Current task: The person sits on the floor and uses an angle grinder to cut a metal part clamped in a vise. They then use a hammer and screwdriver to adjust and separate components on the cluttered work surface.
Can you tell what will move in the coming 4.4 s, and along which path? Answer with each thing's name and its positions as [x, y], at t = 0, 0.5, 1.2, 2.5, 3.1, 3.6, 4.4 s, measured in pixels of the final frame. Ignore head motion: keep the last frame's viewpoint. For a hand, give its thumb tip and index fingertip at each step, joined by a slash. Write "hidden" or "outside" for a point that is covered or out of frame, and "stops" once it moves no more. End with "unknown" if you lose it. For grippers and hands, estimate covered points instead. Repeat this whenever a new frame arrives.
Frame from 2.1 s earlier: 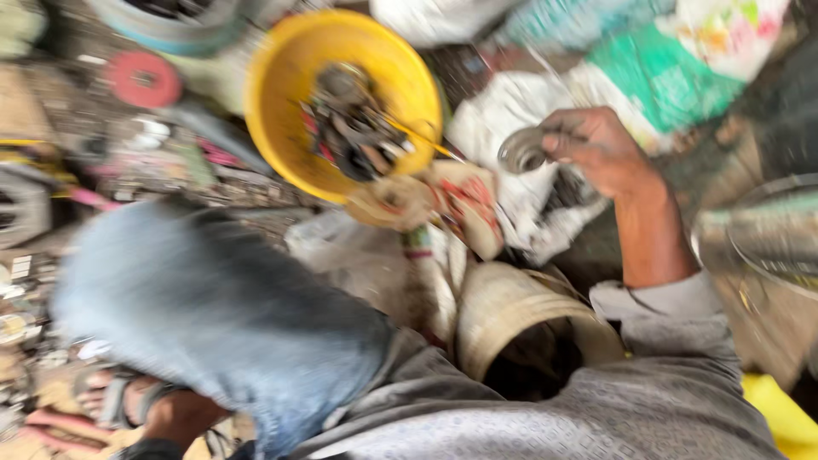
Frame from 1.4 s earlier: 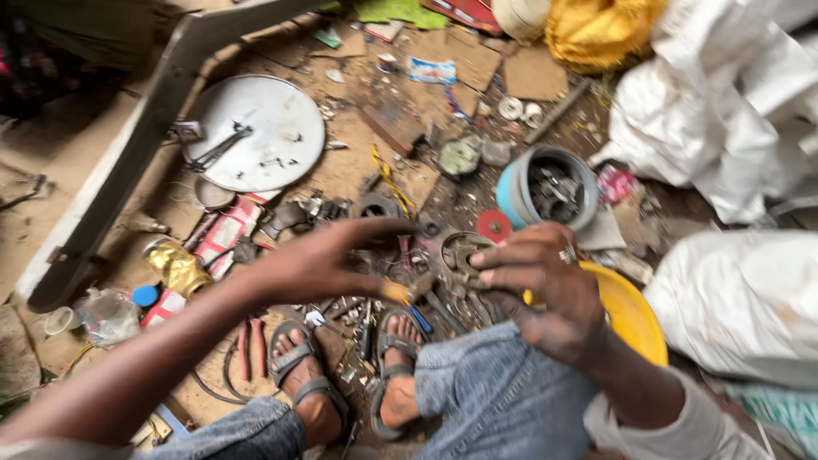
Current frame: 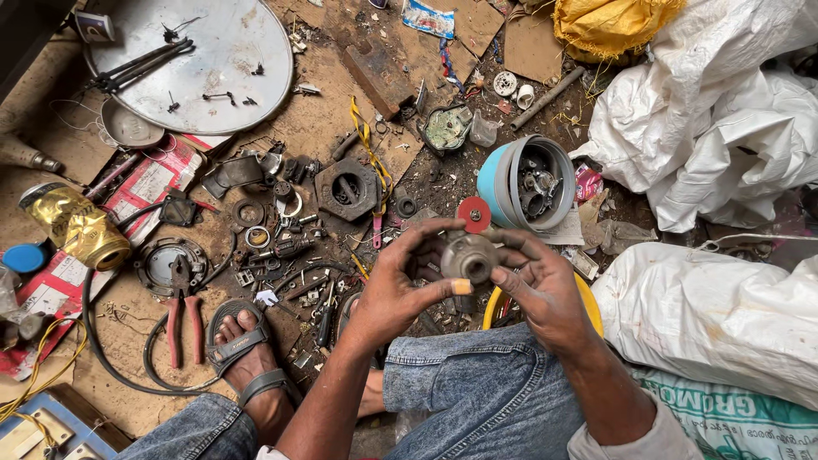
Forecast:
round metal housing part: [469, 261] [370, 218] [350, 196] [350, 196] [348, 210] stops
angle grinder with red disc: [472, 222] [472, 222] [470, 242] [459, 205] [401, 221] stops
left hand: [467, 292]/[460, 226] [379, 233]/[364, 192] [353, 235]/[335, 175] [455, 307]/[442, 268] [343, 228]/[331, 193] [346, 221]/[330, 193] [345, 221]/[331, 194]
right hand: [494, 274]/[488, 240] [461, 207]/[460, 196] [456, 260]/[471, 253] [444, 232]/[449, 215] [399, 253]/[410, 212] stops

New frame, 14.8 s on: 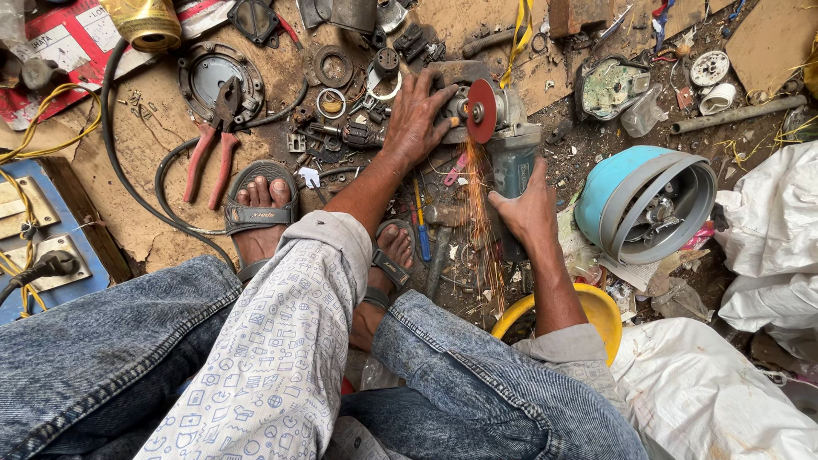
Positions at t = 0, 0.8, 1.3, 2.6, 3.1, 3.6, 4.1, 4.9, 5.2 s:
left hand: [451, 126]/[455, 87] [453, 127]/[454, 88] [453, 127]/[454, 88] [453, 126]/[454, 87] [454, 125]/[453, 85] [397, 108]/[394, 83] [307, 112]/[324, 115] [246, 77]/[280, 93] [242, 78]/[271, 79]

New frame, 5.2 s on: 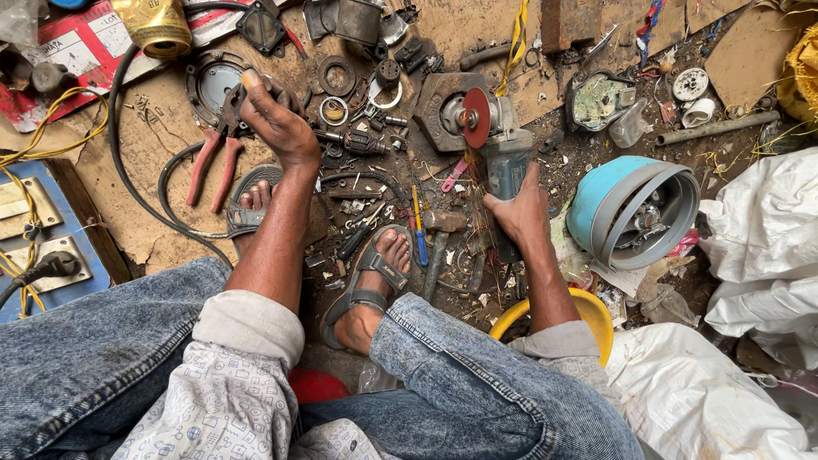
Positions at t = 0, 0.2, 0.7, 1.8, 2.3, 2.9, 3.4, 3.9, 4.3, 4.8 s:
angle grinder with red disc: [506, 165] [507, 165] [506, 164] [505, 163] [507, 164] [506, 164] [504, 162] [544, 162] [612, 261] [635, 279]
left hand: [250, 87]/[277, 89] [240, 90]/[271, 92] [234, 89]/[266, 96] [237, 88]/[268, 94] [237, 89]/[266, 91] [239, 86]/[262, 88] [241, 86]/[265, 88] [271, 88]/[293, 108] [516, 332]/[554, 300] [526, 325]/[570, 321]
right hand: [489, 198]/[529, 165] [488, 197]/[528, 162] [488, 198]/[527, 164] [488, 197]/[528, 163] [486, 198]/[524, 164] [487, 197]/[526, 162] [486, 199]/[525, 162] [510, 194]/[545, 167] [581, 265]/[583, 249] [598, 283]/[584, 262]

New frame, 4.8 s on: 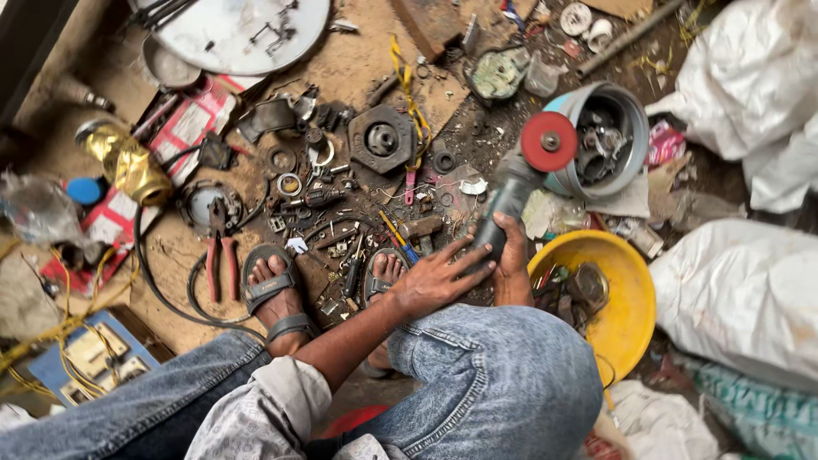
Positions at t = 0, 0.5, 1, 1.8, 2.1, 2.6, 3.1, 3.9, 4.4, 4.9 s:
angle grinder with red disc: [511, 198] [518, 216] [497, 210] [488, 217] [490, 225] stops
hammer: [424, 238] [424, 238] [424, 238] [424, 238] [424, 238] [411, 259] [429, 216] [399, 163] [431, 156] [417, 230]
left hand: [461, 287]/[491, 265] [438, 302]/[466, 282] [154, 256]/[141, 237] [182, 269]/[184, 260] [189, 269]/[191, 249] [153, 275]/[150, 253] [156, 286]/[149, 268] [153, 287]/[149, 268] [153, 287]/[150, 266] [149, 289]/[143, 268]
right hand: [505, 218]/[492, 207] [494, 231]/[494, 219] [479, 222]/[494, 216] [473, 228]/[496, 222] [465, 252]/[495, 237] [410, 288]/[425, 276] [428, 235]/[430, 239] [399, 180]/[402, 185] [419, 181]/[413, 189] [415, 243]/[427, 241]

